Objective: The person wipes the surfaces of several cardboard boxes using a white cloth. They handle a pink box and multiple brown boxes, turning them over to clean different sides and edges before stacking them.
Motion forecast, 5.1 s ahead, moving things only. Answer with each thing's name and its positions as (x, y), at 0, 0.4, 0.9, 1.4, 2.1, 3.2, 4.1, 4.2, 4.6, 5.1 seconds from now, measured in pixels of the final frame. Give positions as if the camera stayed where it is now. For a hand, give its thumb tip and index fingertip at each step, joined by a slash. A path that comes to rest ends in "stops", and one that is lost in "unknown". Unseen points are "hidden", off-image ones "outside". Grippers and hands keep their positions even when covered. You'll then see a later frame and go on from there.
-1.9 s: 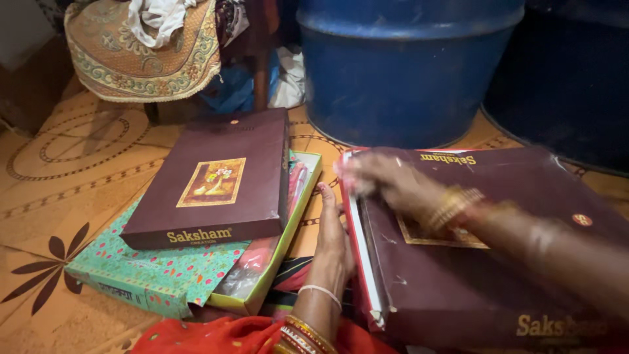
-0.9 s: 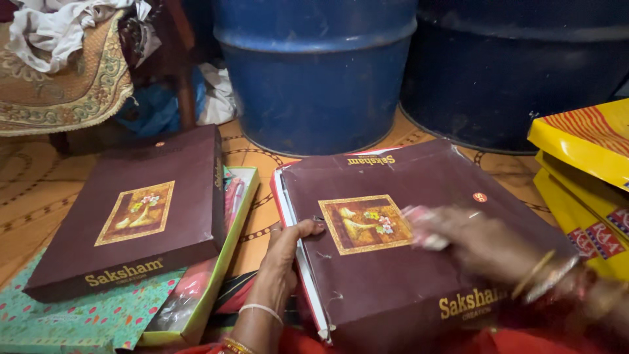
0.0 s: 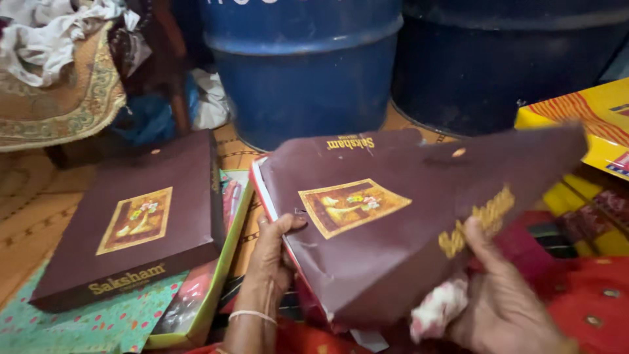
dented brown Saksham box with red base: (403, 221) (403, 206) (565, 108) outside hidden hidden hidden hidden outside outside
smooth brown Saksham box: (138, 216) (138, 216) (138, 216) (138, 216) (146, 209) (251, 229) (374, 224) (377, 221) (367, 220) (372, 224)
white cloth with pink floral print: (439, 308) (453, 318) (588, 289) outside (480, 241) (509, 227) (366, 195) (301, 193) (429, 136) (408, 113)
left hand: (298, 223)/(289, 208) (283, 225)/(285, 210) (364, 130)/(381, 119) (260, 184)/(265, 179) (115, 241)/(111, 263) (128, 267)/(137, 246) (267, 215)/(269, 203) (269, 217)/(270, 198) (275, 224)/(261, 176) (282, 231)/(263, 182)
right hand: (473, 226)/(426, 236) (448, 240)/(434, 243) (599, 201)/(587, 191) (590, 203)/(573, 196) (460, 221)/(448, 220) (507, 200)/(491, 202) (369, 215)/(363, 182) (318, 219)/(305, 193) (419, 136)/(414, 120) (402, 119)/(394, 109)

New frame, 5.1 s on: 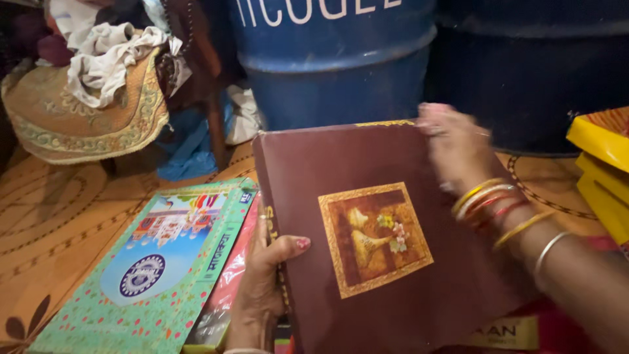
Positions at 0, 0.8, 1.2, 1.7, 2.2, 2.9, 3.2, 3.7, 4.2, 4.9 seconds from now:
smooth brown Saksham box: (393, 236) (390, 234) (396, 242) (395, 239) (400, 239) (406, 253) (394, 207) (315, 164) (324, 172) (372, 210)
white cloth with pink floral print: (434, 118) (441, 120) (338, 149) (312, 124) (466, 177) (466, 201) (332, 271) (391, 210) (468, 101) (421, 121)
left hand: (298, 241)/(282, 190) (290, 245)/(275, 190) (291, 249)/(279, 187) (300, 239)/(286, 181) (302, 231)/(290, 186) (308, 222)/(297, 190) (288, 210)/(271, 183) (223, 225)/(239, 193) (236, 229)/(256, 203) (278, 243)/(268, 214)
right hand: (428, 124)/(419, 114) (410, 109)/(416, 115) (284, 136)/(284, 125) (319, 125)/(320, 125) (461, 139)/(453, 130) (458, 216)/(436, 199) (382, 296)/(348, 269) (411, 241)/(380, 214) (468, 121)/(451, 105) (433, 146)/(406, 124)

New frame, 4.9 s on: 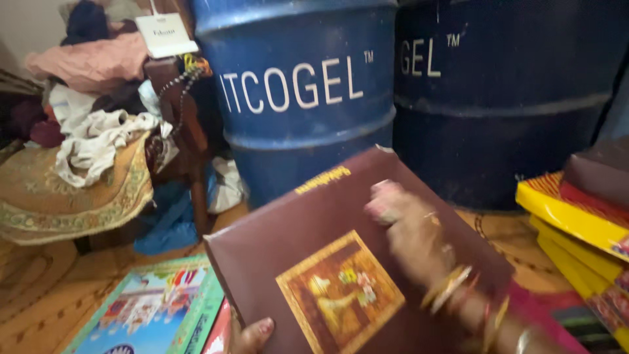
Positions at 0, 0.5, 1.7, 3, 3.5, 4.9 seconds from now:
smooth brown Saksham box: (354, 275) (358, 282) (348, 292) (343, 294) (343, 293) (350, 295)
white cloth with pink floral print: (383, 202) (371, 172) (395, 269) (416, 280) (244, 257) (280, 223)
left hand: (267, 316)/(256, 285) (274, 303)/(267, 273) (274, 288)/(277, 275) (265, 277)/(270, 268) (239, 281)/(261, 260) (281, 285)/(263, 252)
right hand: (394, 221)/(372, 204) (362, 170)/(354, 169) (406, 292)/(386, 275) (422, 301)/(399, 285) (261, 282)/(238, 259) (290, 248)/(282, 239)

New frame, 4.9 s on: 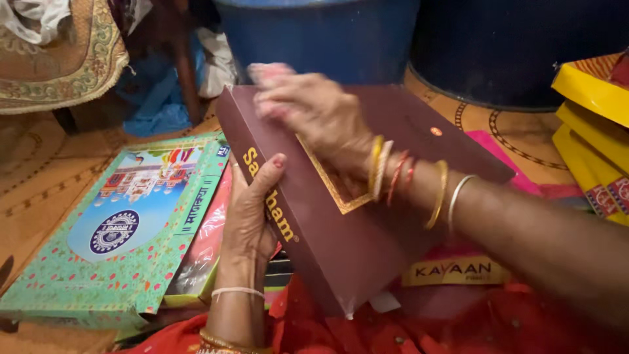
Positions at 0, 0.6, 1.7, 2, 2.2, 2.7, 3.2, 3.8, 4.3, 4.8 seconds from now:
smooth brown Saksham box: (359, 182) (364, 177) (362, 185) (362, 186) (356, 196) (341, 171) (305, 133) (324, 136) (355, 157) (365, 174)
white cloth with pink floral print: (273, 88) (267, 75) (428, 125) (319, 206) (440, 159) (342, 213) (363, 215) (355, 178) (380, 104) (460, 37)
left hand: (273, 163)/(253, 129) (287, 189)/(260, 133) (280, 186)/(256, 137) (274, 171)/(259, 147) (276, 165)/(268, 151) (250, 169)/(254, 160) (198, 191)/(202, 162) (226, 178)/(234, 151) (263, 183)/(260, 138) (281, 194)/(266, 139)
right hand: (286, 123)/(277, 112) (310, 102)/(289, 83) (422, 137)/(415, 126) (352, 231)/(331, 207) (433, 180)/(418, 165) (387, 247)/(359, 229) (356, 190)/(332, 166) (392, 191)/(368, 171) (387, 155)/(387, 121) (435, 50)/(430, 29)

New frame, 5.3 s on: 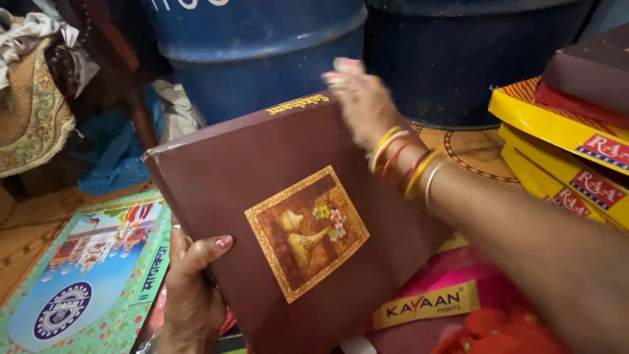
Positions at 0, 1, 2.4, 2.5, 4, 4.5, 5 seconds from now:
smooth brown Saksham box: (305, 221) (309, 212) (296, 239) (290, 247) (299, 236) (297, 240) (300, 244)
white cloth with pink floral print: (344, 73) (237, 163) (348, 224) (392, 197) (370, 300) (370, 177) (368, 181)
left hand: (221, 244)/(205, 192) (228, 232)/(206, 176) (199, 224)/(190, 218) (197, 226)/(190, 220) (216, 248)/(194, 251) (210, 242)/(186, 222) (209, 230)/(188, 218)
right hand: (333, 85)/(323, 75) (275, 198)/(251, 174) (358, 252)/(341, 233) (384, 209)/(378, 194) (361, 298)/(357, 282) (363, 187)/(361, 187) (355, 201)/(350, 182)

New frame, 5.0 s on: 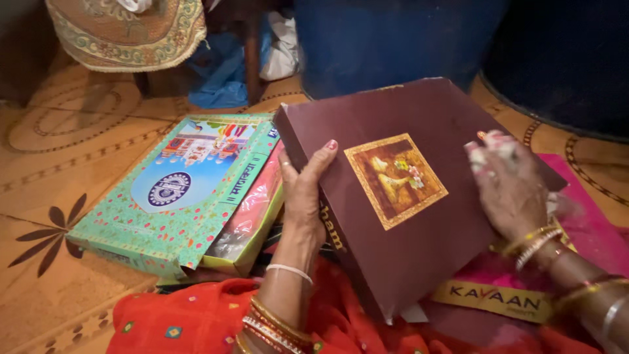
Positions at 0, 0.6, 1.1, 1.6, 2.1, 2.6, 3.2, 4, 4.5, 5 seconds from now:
smooth brown Saksham box: (408, 189) (408, 191) (412, 185) (418, 186) (418, 190) (411, 195) (418, 207) (415, 195) (434, 165) (438, 163)
white cloth with pink floral print: (491, 150) (483, 178) (422, 178) (374, 185) (344, 148) (422, 136) (283, 106) (422, 119) (512, 20) (454, 5)
left hand: (330, 147)/(303, 134) (326, 140)/(305, 125) (324, 141)/(302, 121) (295, 135)/(305, 121) (289, 136)/(307, 119) (257, 139)/(299, 115) (240, 149)/(307, 120) (344, 142)/(310, 118) (352, 162)/(333, 101) (357, 168)/(338, 98)
right hand: (468, 168)/(466, 148) (470, 198)/(473, 176) (429, 222)/(416, 197) (368, 218)/(348, 191) (344, 166)/(323, 145) (409, 151)/(402, 132) (290, 146)/(262, 107) (408, 126)/(404, 104) (503, 23)/(498, 22) (475, 23)/(456, 14)

